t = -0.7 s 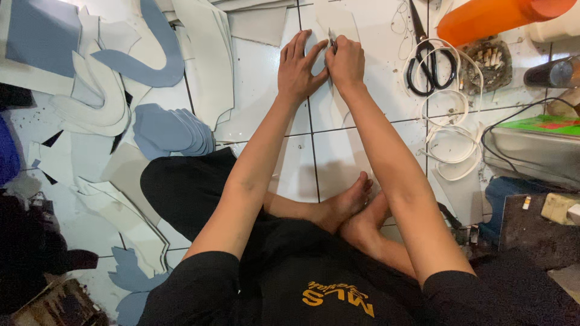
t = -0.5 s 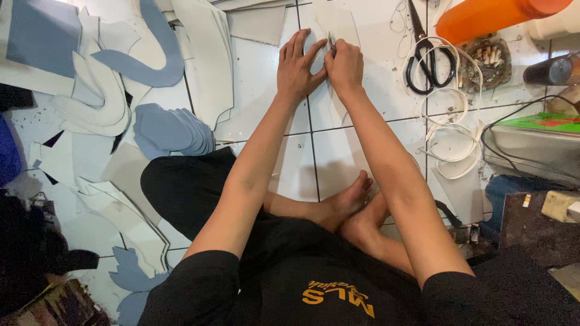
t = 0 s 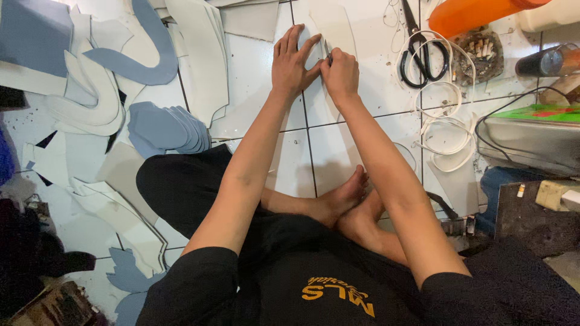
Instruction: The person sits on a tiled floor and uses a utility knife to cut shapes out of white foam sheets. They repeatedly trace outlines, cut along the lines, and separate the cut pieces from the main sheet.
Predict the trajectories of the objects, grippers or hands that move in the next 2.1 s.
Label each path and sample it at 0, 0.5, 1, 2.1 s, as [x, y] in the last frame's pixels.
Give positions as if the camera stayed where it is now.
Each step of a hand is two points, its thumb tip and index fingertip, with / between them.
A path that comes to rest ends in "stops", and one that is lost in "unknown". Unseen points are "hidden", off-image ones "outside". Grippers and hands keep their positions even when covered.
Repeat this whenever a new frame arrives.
utility knife: [327, 53] [330, 69] [330, 55] [332, 55]
white foam piece: [334, 54] [335, 54] [337, 40] [337, 40]
right hand: [328, 60]/[333, 65] [333, 75]/[337, 83] [332, 60]/[336, 66] [337, 64]/[341, 69]

